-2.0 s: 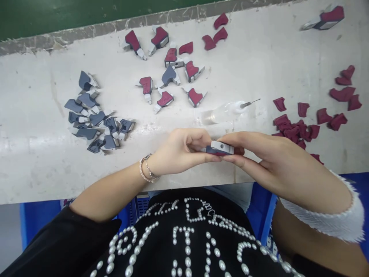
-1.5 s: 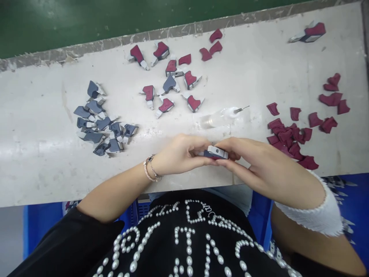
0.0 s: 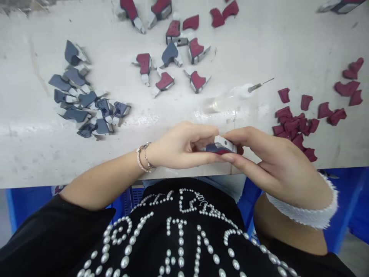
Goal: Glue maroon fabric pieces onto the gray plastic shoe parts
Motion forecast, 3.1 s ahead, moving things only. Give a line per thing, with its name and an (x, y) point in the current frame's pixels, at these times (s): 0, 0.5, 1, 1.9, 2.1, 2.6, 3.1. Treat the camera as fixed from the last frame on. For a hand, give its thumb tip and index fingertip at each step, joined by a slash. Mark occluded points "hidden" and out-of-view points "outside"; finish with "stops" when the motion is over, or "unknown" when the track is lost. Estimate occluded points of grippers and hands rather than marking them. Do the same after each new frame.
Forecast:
clear glue bottle with needle tip: (235, 95) (235, 95) (248, 105) hidden hidden (356, 99) hidden
gray shoe part with maroon fabric: (220, 146) (159, 65) (164, 76) stops
gray plastic shoe part: (74, 53) (74, 53) (73, 67) (201, 108) (217, 119) (177, 105) (200, 127)
left hand: (227, 159)/(212, 155) (180, 77)/(159, 63) (59, 53)/(60, 68) (204, 107)/(203, 93) (219, 112)/(221, 107) (174, 65)/(174, 105) (219, 135)/(212, 118)
right hand: (224, 152)/(219, 146) (250, 112)/(254, 107) (234, 111)/(223, 104) (367, 134)/(325, 112) outside/(316, 92) (302, 136)/(264, 117) (269, 140)/(281, 105)

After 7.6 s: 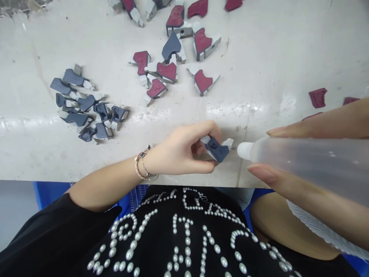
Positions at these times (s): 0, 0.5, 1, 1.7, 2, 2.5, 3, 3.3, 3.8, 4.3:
clear glue bottle with needle tip: hidden hidden hidden (226, 154) (253, 113) (232, 123) stops
gray plastic shoe part: (217, 149) (216, 151) (223, 143) (189, 99) (191, 106) (209, 127) (222, 160) (228, 171) (236, 162) (237, 158)
maroon fabric piece: (318, 97) (318, 97) (318, 97) (318, 97) (318, 97) (315, 92) (293, 116) (285, 180) (244, 181) (241, 165)
left hand: (209, 163)/(216, 148) (212, 165)/(217, 149) (225, 165)/(219, 143) (200, 112)/(183, 104) (201, 117)/(187, 102) (218, 144)/(207, 124) (233, 183)/(225, 157) (237, 192)/(229, 172) (236, 174)/(236, 161) (237, 172)/(241, 161)

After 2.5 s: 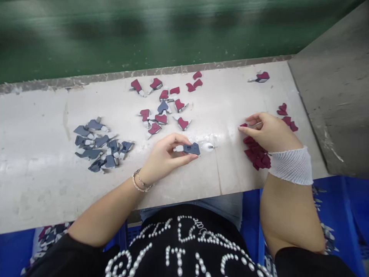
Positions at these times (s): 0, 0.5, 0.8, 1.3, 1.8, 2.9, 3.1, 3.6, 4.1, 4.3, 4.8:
gray plastic shoe part: (191, 148) (201, 167) (207, 175) (211, 170) (210, 167) (212, 173) (212, 169) (212, 172) (213, 182) (214, 178) (211, 176)
maroon fabric piece: (243, 126) (234, 139) (232, 171) (218, 180) (214, 171) (214, 175) (214, 171) (211, 177) (214, 187) (215, 182) (210, 180)
left hand: (197, 158)/(189, 147) (210, 180)/(203, 165) (214, 188)/(207, 174) (215, 179)/(211, 169) (214, 177)/(213, 168) (219, 186)/(217, 173) (217, 181)/(216, 170) (215, 185)/(216, 173) (219, 196)/(211, 189) (216, 192)/(215, 186) (216, 189)/(213, 186)
right hand: (240, 128)/(247, 125) (229, 140)/(235, 141) (237, 175)/(234, 179) (221, 181)/(215, 180) (218, 169)/(221, 172) (218, 166)/(219, 175) (219, 169)/(216, 171) (219, 180)/(211, 176) (221, 188)/(212, 192) (218, 184)/(215, 182) (215, 182)/(213, 180)

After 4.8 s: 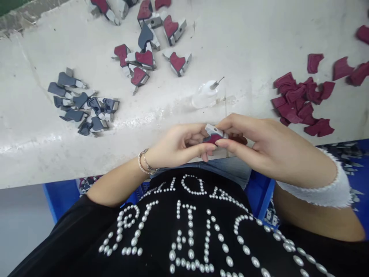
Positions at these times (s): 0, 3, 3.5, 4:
clear glue bottle with needle tip: (206, 92) (238, 98) (239, 103) (306, 53)
gray plastic shoe part: (213, 135) (143, 49) stops
gray plastic shoe part: (67, 79) hidden hidden (45, 85)
maroon fabric piece: (212, 139) (143, 48) stops
right hand: (217, 142)/(216, 140) (228, 97)/(214, 100) (228, 101)/(215, 103) (311, 63)/(260, 61)

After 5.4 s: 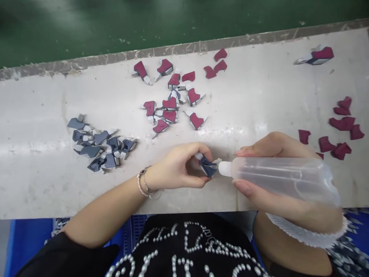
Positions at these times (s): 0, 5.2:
clear glue bottle with needle tip: (280, 178) (278, 137)
right hand: (228, 177)/(246, 167) (275, 145)/(279, 124)

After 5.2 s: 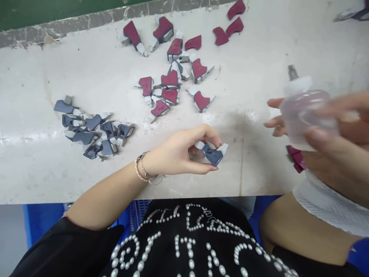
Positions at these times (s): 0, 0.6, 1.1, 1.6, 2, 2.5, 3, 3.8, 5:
clear glue bottle with needle tip: (308, 115) (261, 123) stops
gray plastic shoe part: (213, 155) (213, 153) (213, 154) (215, 146) (218, 149) (221, 148) (220, 149) (220, 159) (219, 161)
maroon fabric piece: hidden hidden (287, 123) (244, 174) (229, 168) (225, 152) (223, 154) (223, 163) (220, 169)
left hand: (216, 170)/(217, 148) (221, 172)/(210, 148) (222, 173)/(211, 150) (224, 160)/(214, 144) (222, 160)/(216, 149) (225, 163)/(221, 151) (225, 165)/(222, 152) (231, 174)/(224, 165) (228, 186)/(223, 168)
right hand: (304, 125)/(313, 98) (284, 134)/(293, 117) (277, 124)/(292, 124) (254, 173)/(243, 165) (232, 162)/(228, 163) (229, 154)/(235, 159) (227, 155)/(235, 162) (228, 152)/(226, 160) (233, 171)/(218, 166)

